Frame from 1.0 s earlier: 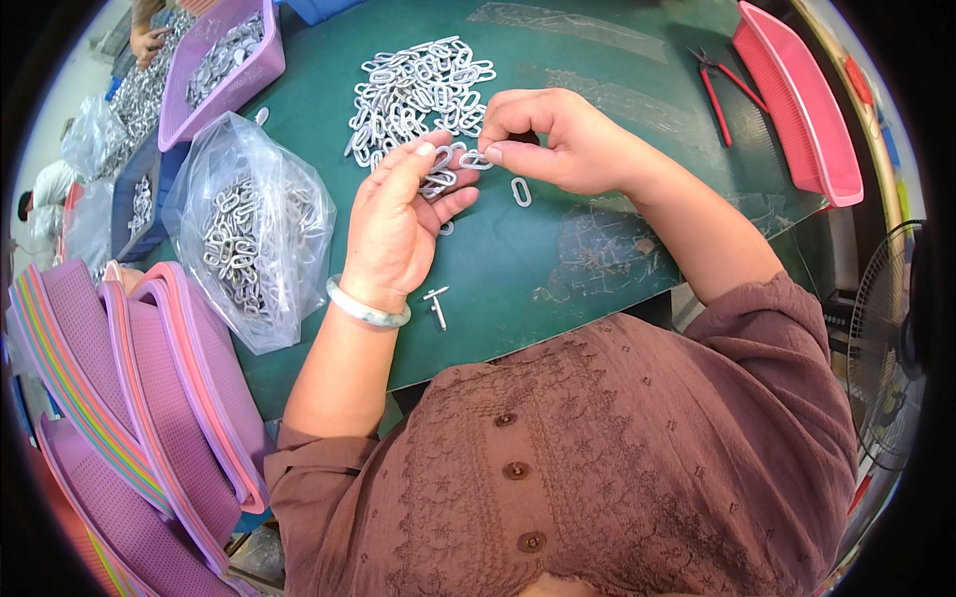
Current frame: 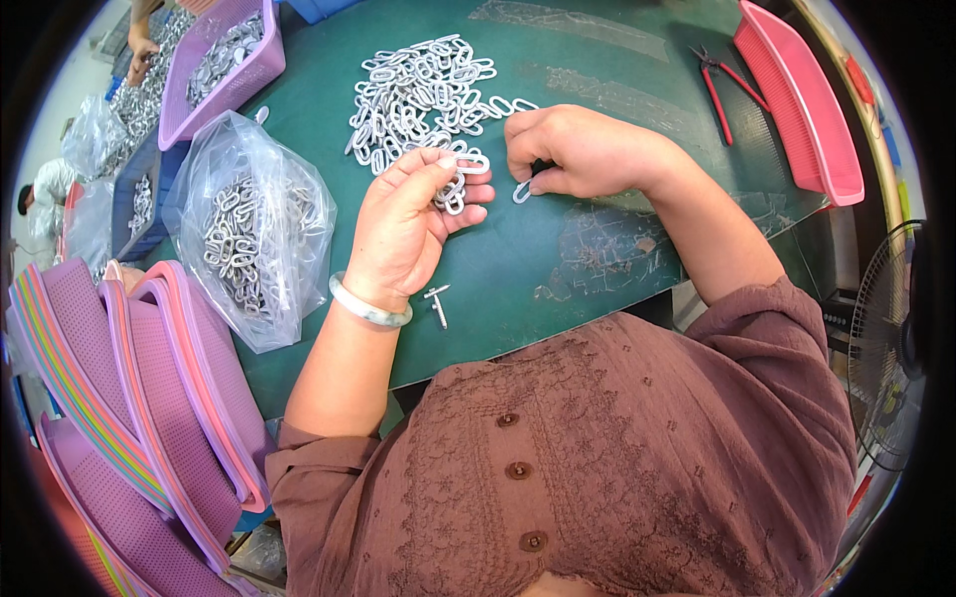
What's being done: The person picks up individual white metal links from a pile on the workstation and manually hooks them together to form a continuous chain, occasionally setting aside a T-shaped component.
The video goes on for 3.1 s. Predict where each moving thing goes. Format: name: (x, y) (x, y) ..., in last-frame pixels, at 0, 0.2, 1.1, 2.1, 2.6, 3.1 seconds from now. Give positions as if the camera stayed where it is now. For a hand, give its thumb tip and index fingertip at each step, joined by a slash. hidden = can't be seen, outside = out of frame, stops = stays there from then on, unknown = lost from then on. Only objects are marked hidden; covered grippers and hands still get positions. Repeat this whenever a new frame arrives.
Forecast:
white oval metal link: (523, 191) (517, 181) (485, 154) (477, 157) stops
left hand: (442, 159)/(460, 162) (442, 162)/(454, 160) (463, 164)/(473, 168) (454, 162)/(469, 163) stops
right hand: (541, 189)/(534, 174) (537, 182)/(538, 166) (498, 165)/(494, 152) (496, 163)/(479, 146) (496, 163)/(476, 136) (499, 160)/(474, 132)

